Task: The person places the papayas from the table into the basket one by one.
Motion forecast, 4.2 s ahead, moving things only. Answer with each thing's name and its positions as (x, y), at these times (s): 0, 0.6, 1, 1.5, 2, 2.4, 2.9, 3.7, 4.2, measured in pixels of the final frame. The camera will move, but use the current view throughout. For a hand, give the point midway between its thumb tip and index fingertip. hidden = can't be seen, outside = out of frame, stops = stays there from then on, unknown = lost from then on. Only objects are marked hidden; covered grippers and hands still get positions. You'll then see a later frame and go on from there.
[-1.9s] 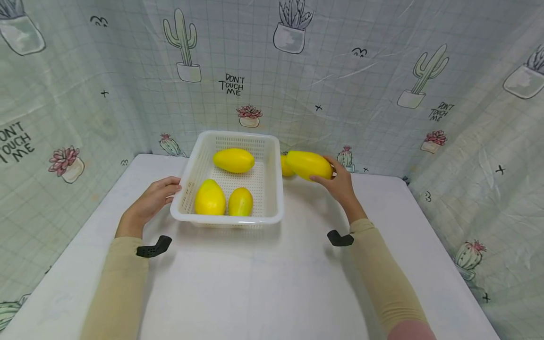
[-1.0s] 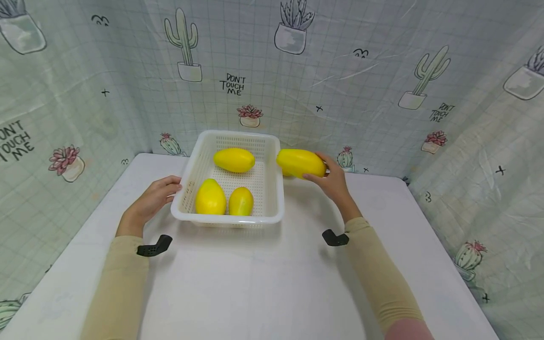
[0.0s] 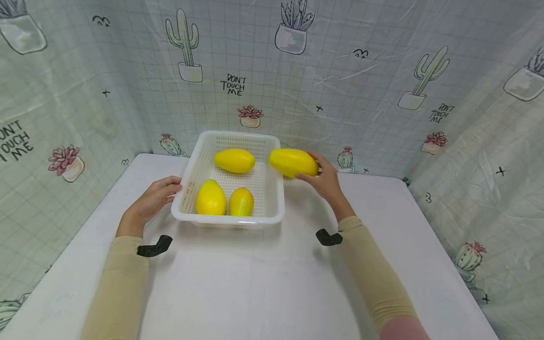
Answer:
large yellow papaya: (293, 162) (288, 162) (287, 161) (284, 160) (280, 160) (277, 160) (273, 160) (256, 169) (240, 181)
right hand: (300, 162) (296, 161) (295, 159) (293, 157) (290, 156) (287, 155) (282, 154) (280, 155) (286, 157)

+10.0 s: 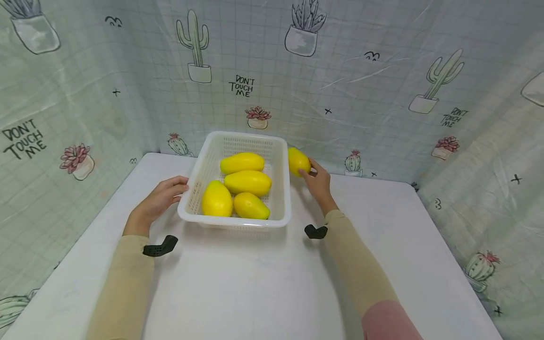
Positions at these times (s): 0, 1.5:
small yellow papaya: (298, 161) (291, 148)
right hand: (303, 163) (296, 149)

